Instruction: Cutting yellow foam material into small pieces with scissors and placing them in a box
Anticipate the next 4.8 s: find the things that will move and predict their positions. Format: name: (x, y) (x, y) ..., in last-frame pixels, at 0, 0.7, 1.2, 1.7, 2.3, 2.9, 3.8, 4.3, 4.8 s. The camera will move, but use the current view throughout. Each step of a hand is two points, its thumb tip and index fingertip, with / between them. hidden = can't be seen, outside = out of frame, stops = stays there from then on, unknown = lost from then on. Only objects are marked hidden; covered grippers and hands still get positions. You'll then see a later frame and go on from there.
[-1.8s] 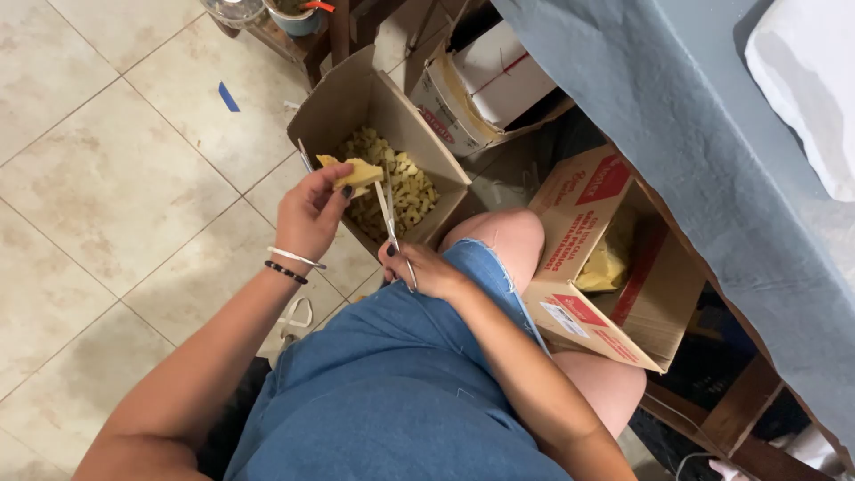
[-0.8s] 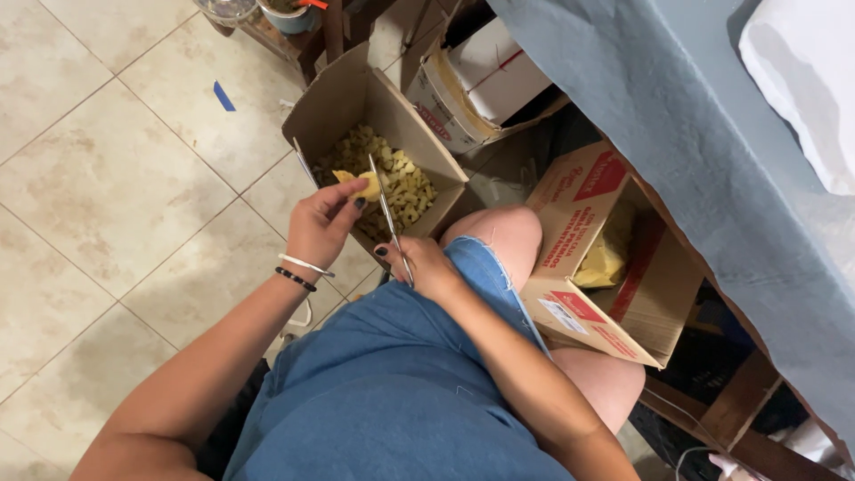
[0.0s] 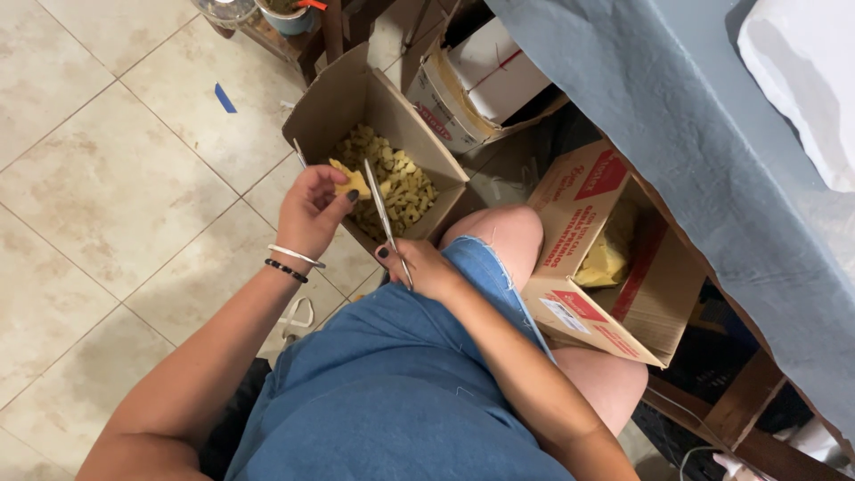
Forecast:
metal scissors: (387, 230) (387, 231) (385, 229) (381, 231) (410, 231) (638, 410) (629, 390) (490, 299) (452, 249)
small yellow foam scrap: (350, 180) (346, 175) (364, 187) (364, 190) hidden hidden hidden hidden hidden
large yellow foam sheet: (605, 259) (605, 259) (605, 259) (605, 259) (605, 259) (605, 259) (560, 230) (409, 161) (372, 173)
left hand: (352, 196)/(343, 178) (355, 191)/(345, 176) (352, 198)/(340, 170) (355, 192)/(338, 176) (362, 190)/(366, 168) (641, 295)/(645, 282) (588, 229)/(598, 180) (388, 215)/(324, 125) (349, 223)/(310, 161)
right hand: (377, 251)/(389, 271) (373, 254)/(384, 266) (372, 252)/(392, 273) (373, 260)/(384, 269) (399, 252)/(401, 280) (617, 405)/(600, 381) (605, 402)/(591, 379) (469, 335)/(473, 316) (428, 277)/(442, 277)

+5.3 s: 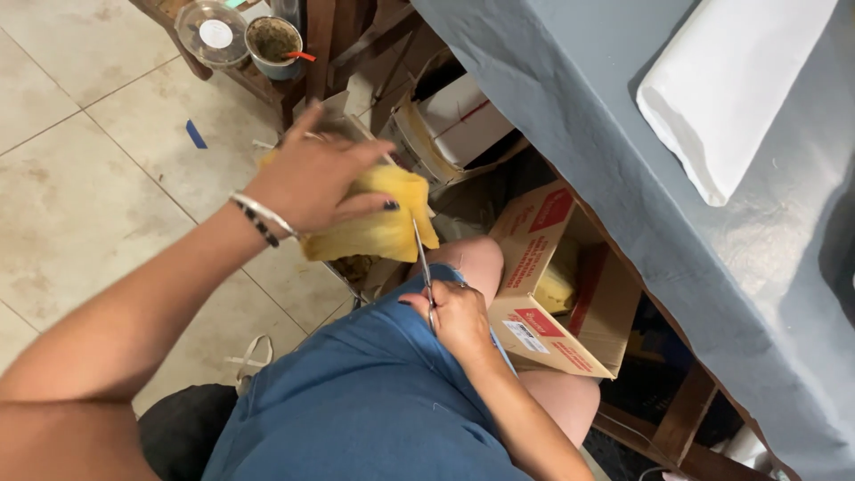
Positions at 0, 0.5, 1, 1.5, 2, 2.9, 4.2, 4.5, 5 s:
metal scissors: (425, 271) (425, 279) (428, 289) (424, 274) (423, 262) (476, 290) (359, 249) (363, 242) (366, 241)
large yellow foam sheet: (361, 214) (358, 251) (352, 263) (350, 268) (328, 180) stops
short yellow foam strip: hidden hidden hidden hidden (416, 235) (393, 218) (335, 216) (323, 205) (340, 212)
left hand: (393, 201)/(392, 152) (392, 230)/(396, 217) (400, 222)/(397, 228) (396, 233)/(397, 197) (418, 272)/(438, 224) (392, 226)/(392, 212) (328, 216)/(335, 203) (324, 212)/(325, 189) (343, 216)/(339, 198)
right hand: (410, 296)/(431, 302) (401, 295)/(424, 293) (405, 303)/(425, 302) (411, 291)/(428, 292) (415, 279)/(437, 284) (464, 317)/(465, 326) (346, 268)/(357, 280) (350, 257)/(367, 287) (353, 256)/(371, 286)

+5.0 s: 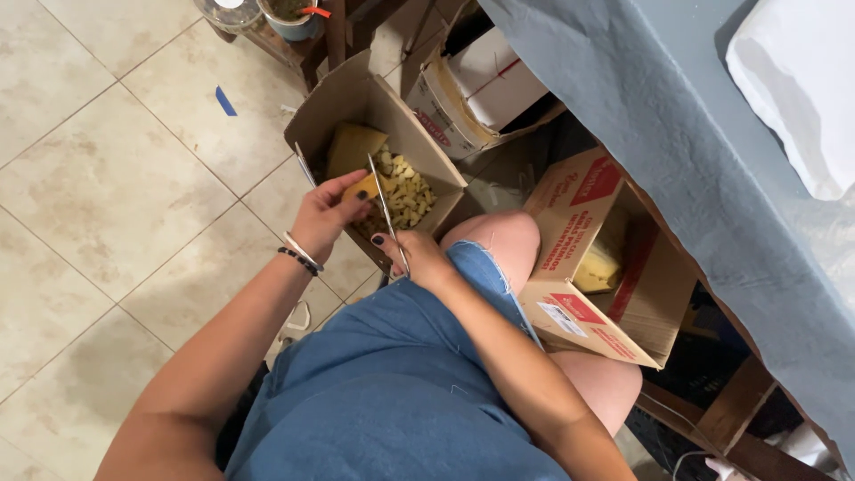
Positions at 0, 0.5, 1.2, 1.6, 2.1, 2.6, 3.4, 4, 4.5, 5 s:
metal scissors: (389, 220) (385, 226) (385, 224) (383, 225) hidden hidden hidden (447, 230) (522, 210) (514, 221)
large yellow foam sheet: (355, 146) (355, 146) (355, 146) (355, 146) (355, 146) (355, 146) (373, 147) (444, 151) (423, 180) (418, 201)
left hand: (364, 193)/(360, 173) (357, 185)/(357, 175) (346, 182)/(342, 171) (357, 192)/(345, 183) (361, 199)/(365, 196) (360, 142)/(350, 136) (353, 185)/(352, 147) (417, 268)/(407, 198) (328, 219)/(303, 180) (409, 289)/(412, 261)
right hand: (375, 236)/(394, 267) (373, 243)/(388, 264) (376, 246)/(389, 269) (370, 245)/(391, 270) (591, 354)/(574, 348) (767, 231)/(738, 225) (796, 346)/(788, 305) (429, 236)/(471, 203) (461, 227)/(464, 217) (462, 235)/(464, 225)

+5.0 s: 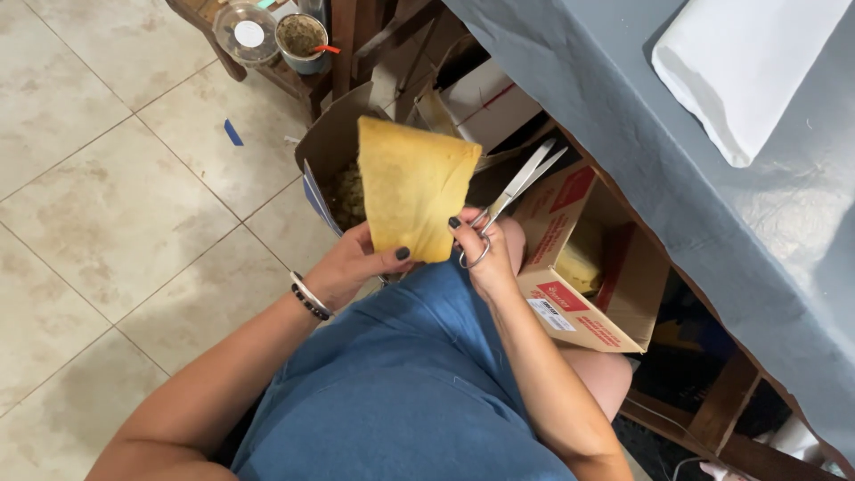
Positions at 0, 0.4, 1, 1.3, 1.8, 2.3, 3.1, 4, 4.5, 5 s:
metal scissors: (497, 208) (476, 201) (425, 249) (425, 235) (427, 237) (427, 224) (434, 243) (433, 246) (428, 234) (426, 230)
large yellow foam sheet: (414, 188) (367, 178) (357, 162) (353, 154) (355, 158) (363, 173) (372, 206) (377, 229) (381, 243) (370, 250)
long yellow foam strip: hidden hidden hidden hidden hidden hidden (432, 198) (441, 213) (441, 217) (447, 217)
left hand: (409, 256)/(411, 235) (399, 229)/(391, 208) (397, 215)/(381, 188) (397, 209)/(380, 183) (394, 213)/(378, 184) (406, 228)/(389, 189) (387, 175)/(390, 157) (404, 181)/(397, 183) (405, 197)/(401, 195) (408, 230)/(439, 208)
right hand: (453, 222)/(454, 215) (441, 233)/(445, 227) (407, 277)/(427, 265) (408, 268)/(433, 266) (413, 268)/(431, 268) (409, 257)/(434, 262) (420, 280)/(450, 276) (414, 273)/(441, 273) (407, 269)/(439, 260) (413, 270)/(436, 272)

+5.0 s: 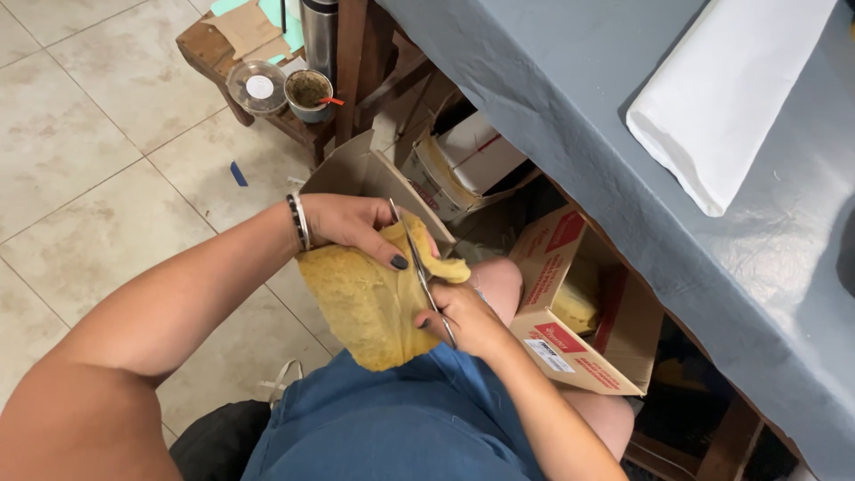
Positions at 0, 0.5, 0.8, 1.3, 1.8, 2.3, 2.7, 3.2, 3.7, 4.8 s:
metal scissors: (422, 274) (418, 280) (439, 279) (558, 337) (560, 342) (457, 305) (417, 275) (404, 285) (399, 290) (393, 287)
large yellow foam sheet: (369, 294) (366, 289) (359, 290) (465, 121) outside (579, 55) stops
long yellow foam strip: (442, 263) (441, 246) (433, 224) (614, 71) outside (408, 230) (369, 254) (353, 259) (353, 259) (361, 254)
left hand: (405, 276)/(434, 254) (391, 267)/(424, 238) (386, 262)/(413, 220) (427, 184)/(486, 164) (596, 100)/(641, 25) (367, 253)/(383, 251) (335, 265)/(346, 264) (326, 268)/(338, 265) (333, 268)/(344, 264) (353, 268)/(353, 247)
right hand: (409, 313)/(432, 315) (403, 316)/(437, 318) (424, 333)/(437, 314) (540, 361)/(518, 354) (517, 361)/(528, 364) (450, 349)/(451, 335) (408, 309)/(415, 308) (401, 320)/(405, 317) (395, 325)/(402, 323) (385, 316)/(399, 329)

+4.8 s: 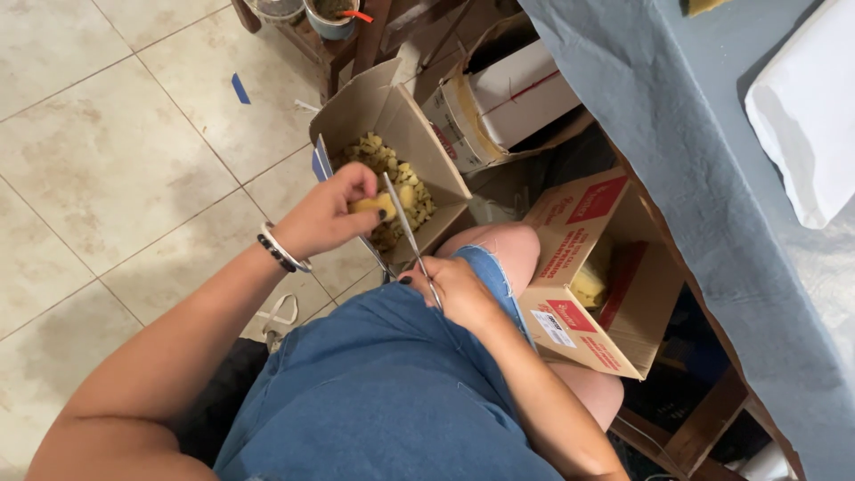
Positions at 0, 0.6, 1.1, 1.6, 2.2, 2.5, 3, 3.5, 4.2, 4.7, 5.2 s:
metal scissors: (413, 243) (415, 240) (411, 244) (411, 245) (409, 248) (410, 243) (492, 276) (554, 349) (543, 327) (485, 282) (482, 268)
large yellow foam sheet: (704, 5) (704, 5) (704, 5) (704, 5) (704, 5) (704, 5) (704, 5) (704, 5) (535, 121) (404, 196) (407, 205)
left hand: (372, 217)/(374, 194) (391, 211)/(382, 191) (385, 215)/(372, 187) (387, 205)/(382, 188) (391, 208)/(385, 200) (390, 208)/(384, 199) (454, 177)/(459, 139) outside (487, 140)/(487, 42) (369, 220)/(359, 163) (384, 217)/(373, 103)
right hand: (402, 274)/(414, 288) (405, 273)/(415, 282) (401, 278)/(416, 283) (400, 281)/(409, 281) (396, 277)/(405, 284) (400, 272)/(415, 291) (485, 301)/(469, 313) (516, 368)/(522, 373) (511, 367)/(520, 352) (452, 314)/(478, 296) (462, 296)/(485, 302)

